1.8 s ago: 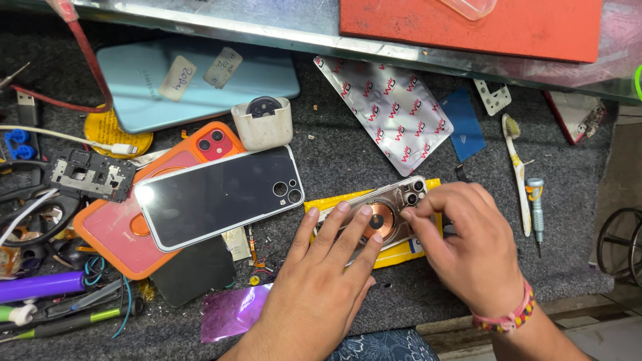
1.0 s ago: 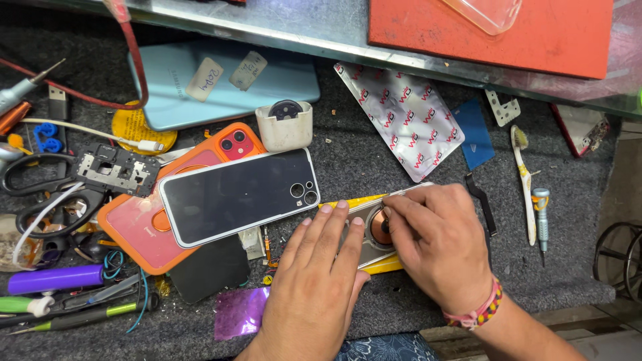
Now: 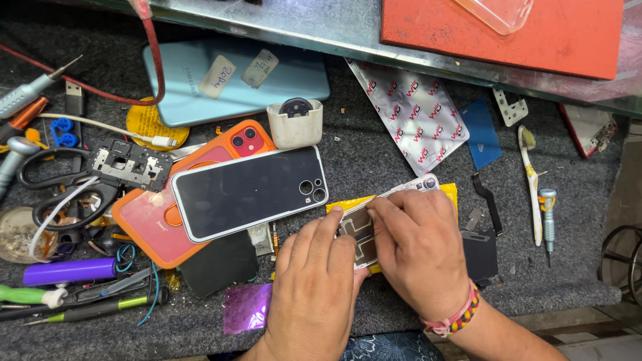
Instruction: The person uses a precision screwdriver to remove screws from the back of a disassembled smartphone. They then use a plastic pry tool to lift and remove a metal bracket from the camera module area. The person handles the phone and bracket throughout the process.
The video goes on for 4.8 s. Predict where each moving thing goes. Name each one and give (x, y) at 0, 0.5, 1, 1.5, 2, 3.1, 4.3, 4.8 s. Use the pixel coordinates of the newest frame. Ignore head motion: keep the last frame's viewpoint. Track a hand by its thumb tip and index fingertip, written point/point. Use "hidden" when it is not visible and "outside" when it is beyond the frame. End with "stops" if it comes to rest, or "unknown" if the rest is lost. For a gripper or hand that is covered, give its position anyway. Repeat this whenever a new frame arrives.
left hand: (366, 281)/(352, 239) (367, 279)/(353, 241) (365, 281)/(353, 242) (365, 281)/(354, 244) (368, 282)/(353, 248) (362, 278)/(365, 233) (403, 309)/(402, 291) (390, 320)/(380, 308)
right hand: (378, 217)/(374, 200) (378, 222)/(371, 205) (368, 225)/(361, 210) (363, 223)/(360, 210) (395, 207)/(397, 199) (519, 237)/(520, 229) (514, 229)/(519, 210) (499, 230)/(506, 211)

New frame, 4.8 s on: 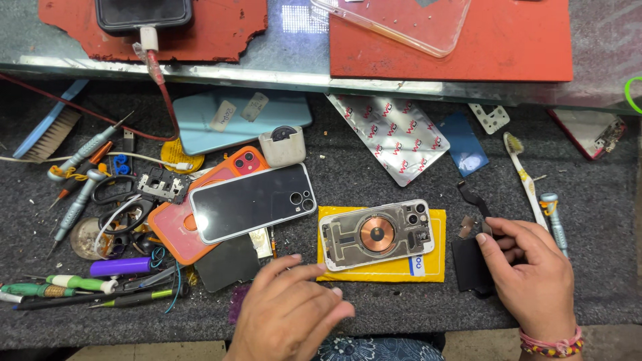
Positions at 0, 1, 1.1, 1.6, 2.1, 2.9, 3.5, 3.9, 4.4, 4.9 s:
left hand: (348, 311)/(337, 299) (279, 232)/(292, 202) (279, 233)/(293, 202) (282, 230)/(295, 201) (283, 228)/(296, 201) (281, 228)/(289, 205) (288, 268)/(288, 249) (322, 288)/(317, 261) (315, 279)/(317, 259) (319, 277)/(318, 248)
right hand: (483, 237)/(490, 219) (469, 234)/(478, 216) (469, 233)/(478, 216) (469, 233)/(477, 215) (470, 234)/(479, 217) (472, 238)/(480, 221) (476, 239)/(480, 223) (479, 243)/(484, 226) (493, 236)/(496, 225) (427, 238)/(430, 223)

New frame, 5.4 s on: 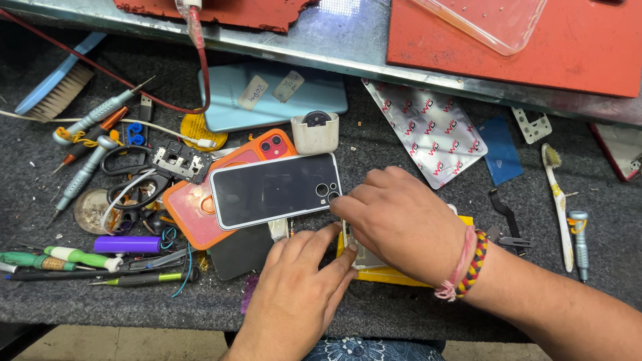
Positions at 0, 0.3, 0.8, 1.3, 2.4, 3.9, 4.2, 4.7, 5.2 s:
right hand: (351, 227)/(345, 214) (346, 228)/(349, 218) (368, 221)/(369, 210) (467, 176)/(464, 156) (463, 205)/(450, 194) (455, 252)/(453, 235) (455, 251)/(455, 237) (456, 249)/(463, 240) (498, 246)/(508, 241)

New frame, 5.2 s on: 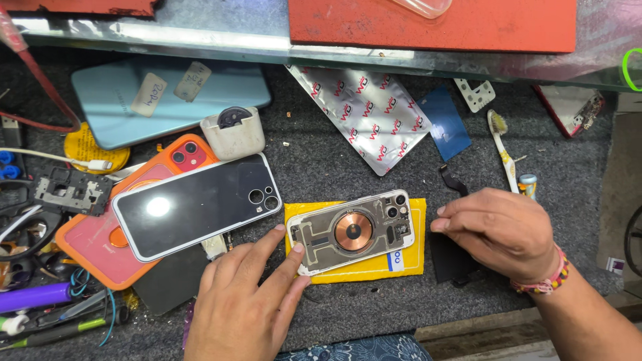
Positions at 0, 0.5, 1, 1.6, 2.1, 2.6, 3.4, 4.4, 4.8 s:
opened smartphone with exposed copper coil: (351, 232) (351, 232) (350, 235) (350, 236) (350, 233) (344, 235) (343, 243) stops
left hand: (303, 286)/(298, 250) (304, 286)/(299, 250) (302, 289)/(298, 253) (302, 292)/(297, 256) (286, 298)/(284, 286) (280, 288)/(278, 261) (292, 294)/(274, 228) stops
right hand: (441, 230)/(449, 224) (418, 248)/(432, 243) (388, 263)/(384, 240) (387, 261)/(381, 244) (384, 271)/(393, 261) (318, 296)/(305, 272) (313, 274)/(287, 259) (319, 292)/(310, 279) (308, 290)/(287, 273)

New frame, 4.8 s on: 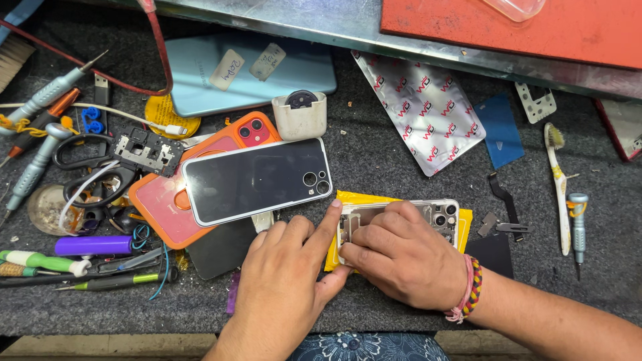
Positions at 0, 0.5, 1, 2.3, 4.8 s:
opened smartphone with exposed copper coil: (399, 233) (396, 232) (397, 232) (399, 227) (391, 221)
left hand: (343, 275)/(336, 203) (343, 273)/(334, 203) (345, 272)/(334, 204) (346, 277)/(358, 252) outside
right hand: (359, 271)/(343, 251) (361, 268)/(342, 249) (365, 273)/(368, 263) (432, 279)/(421, 258) (465, 252)/(469, 245)

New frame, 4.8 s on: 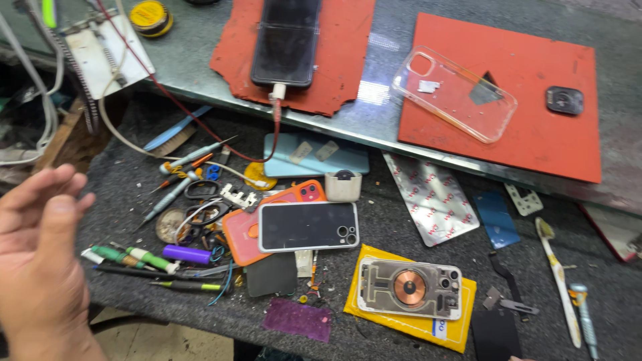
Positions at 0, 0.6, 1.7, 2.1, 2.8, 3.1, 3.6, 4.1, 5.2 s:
crumpled yellow and blue glue tube: hidden hidden (267, 184) (263, 185) (364, 345) outside outside outside outside
left hand: (63, 198)/(50, 176) (306, 283)/(308, 269) (245, 256)/(219, 230) (263, 224)/(269, 194) outside/(344, 347) outside outside outside outside
right hand: (501, 358)/(507, 353) outside outside (514, 360)/outside outside/(478, 350) outside outside outside outside

